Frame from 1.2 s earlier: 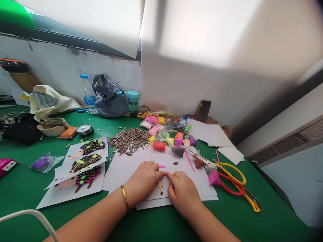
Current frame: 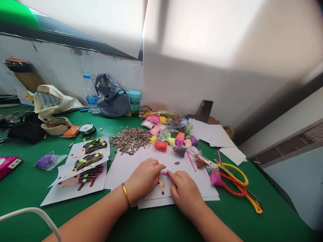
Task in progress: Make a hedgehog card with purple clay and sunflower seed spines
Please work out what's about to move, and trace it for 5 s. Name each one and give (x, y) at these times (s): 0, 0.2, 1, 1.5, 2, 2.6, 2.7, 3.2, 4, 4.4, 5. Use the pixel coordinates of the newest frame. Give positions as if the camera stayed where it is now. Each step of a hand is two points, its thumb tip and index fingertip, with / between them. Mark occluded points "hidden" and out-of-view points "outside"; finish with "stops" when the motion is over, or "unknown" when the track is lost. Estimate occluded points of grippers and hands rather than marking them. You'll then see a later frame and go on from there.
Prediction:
left hand: (158, 173)/(166, 169) (158, 172)/(166, 167) (162, 168)/(163, 167) (167, 172)/(168, 162) (171, 173)/(171, 167) (172, 175)/(170, 179) (172, 177)/(171, 179) (174, 179)/(171, 184) (158, 163)/(159, 165) (155, 163)/(158, 161) (156, 164)/(158, 162)
right hand: (175, 183)/(167, 171) (175, 183)/(166, 170) (175, 181)/(167, 176) (171, 177)/(168, 173) (174, 177)/(173, 181) (174, 178)/(169, 175) (175, 178)/(170, 175) (174, 178)/(172, 181) (184, 173)/(177, 171) (188, 185)/(180, 174) (181, 195)/(175, 178)

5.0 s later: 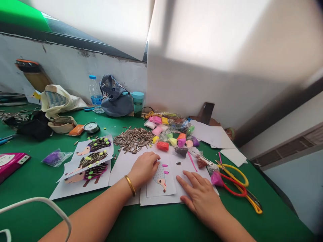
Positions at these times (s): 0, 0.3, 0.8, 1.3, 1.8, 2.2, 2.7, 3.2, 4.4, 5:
tiny dark clay piece: hidden (178, 172) (178, 172) (178, 173) (178, 174) (178, 173) (170, 170) (171, 169) (171, 170) (169, 172)
left hand: (158, 163)/(160, 161) (158, 162)/(160, 161) (158, 163)/(160, 161) (159, 163)/(160, 161) (158, 163)/(160, 161) (159, 162)/(160, 160) (170, 172)/(171, 171) (170, 170)/(170, 170) (163, 168)/(165, 169) (159, 163)/(161, 164)
right hand: (183, 193)/(177, 177) (184, 186)/(180, 172) (181, 185)/(177, 172) (182, 185)/(177, 173) (187, 174)/(183, 171) (180, 173)/(181, 175) (172, 168)/(173, 172) (171, 169)/(171, 172) (174, 171)/(171, 171) (173, 172)/(170, 173)

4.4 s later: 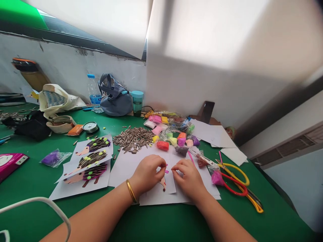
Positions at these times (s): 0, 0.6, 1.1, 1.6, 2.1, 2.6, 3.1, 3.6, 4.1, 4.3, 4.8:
right hand: (174, 171)/(171, 171) (173, 171)/(170, 172) (172, 171)/(170, 172) (177, 169)/(172, 170) (183, 178)/(176, 171) (184, 176)/(176, 170) (183, 176)/(176, 172) (176, 175)/(168, 173) stops

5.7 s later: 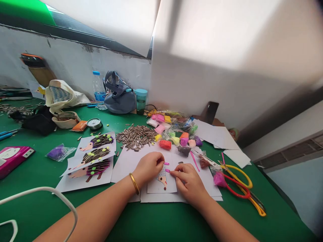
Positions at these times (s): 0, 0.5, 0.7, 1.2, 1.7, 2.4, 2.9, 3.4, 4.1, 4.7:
tiny dark clay piece: hidden hidden hidden hidden (172, 166) (178, 173) (177, 174) (179, 174) (178, 170) (173, 166)
left hand: (162, 162)/(163, 164) (162, 162)/(163, 164) (162, 162)/(163, 163) (163, 162)/(164, 163) (172, 168)/(171, 169) (159, 154)/(161, 156) (159, 154)/(161, 155) (160, 155)/(161, 156) (164, 159)/(165, 158) (172, 167)/(174, 167)
right hand: (178, 177)/(169, 173) (180, 175)/(171, 169) (182, 169)/(173, 165) (178, 166)/(170, 162) (173, 165)/(172, 171) (188, 175)/(180, 170) (187, 178)/(177, 171) (184, 174)/(178, 170) (180, 170)/(180, 172) (176, 167)/(173, 168)

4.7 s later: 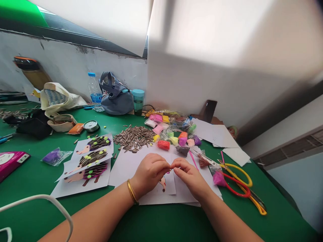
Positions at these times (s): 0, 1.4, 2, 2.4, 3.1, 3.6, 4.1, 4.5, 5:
tiny dark clay piece: (171, 167) (178, 172) hidden hidden (179, 175) hidden hidden hidden hidden
left hand: (170, 168)/(171, 168) (164, 164)/(165, 166) (158, 160)/(160, 161) stops
right hand: (174, 168)/(171, 169) (182, 171)/(179, 172) (185, 176)/(176, 171) (186, 181)/(178, 174) (189, 180)/(179, 174) (187, 181)/(178, 179) (187, 182)/(178, 180) (187, 182)/(178, 179) (187, 175)/(180, 173)

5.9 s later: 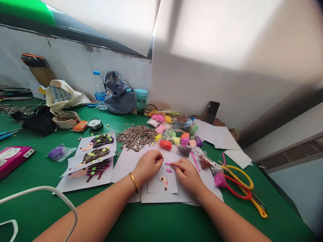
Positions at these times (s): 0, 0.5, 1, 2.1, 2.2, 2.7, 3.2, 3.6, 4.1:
right hand: (177, 167)/(169, 165) (177, 167)/(169, 165) (176, 168)/(168, 165) (178, 168)/(169, 165) (177, 169)/(169, 165) (177, 168)/(169, 164) (178, 168)/(170, 164) (179, 168)/(171, 164) (180, 177)/(171, 175)

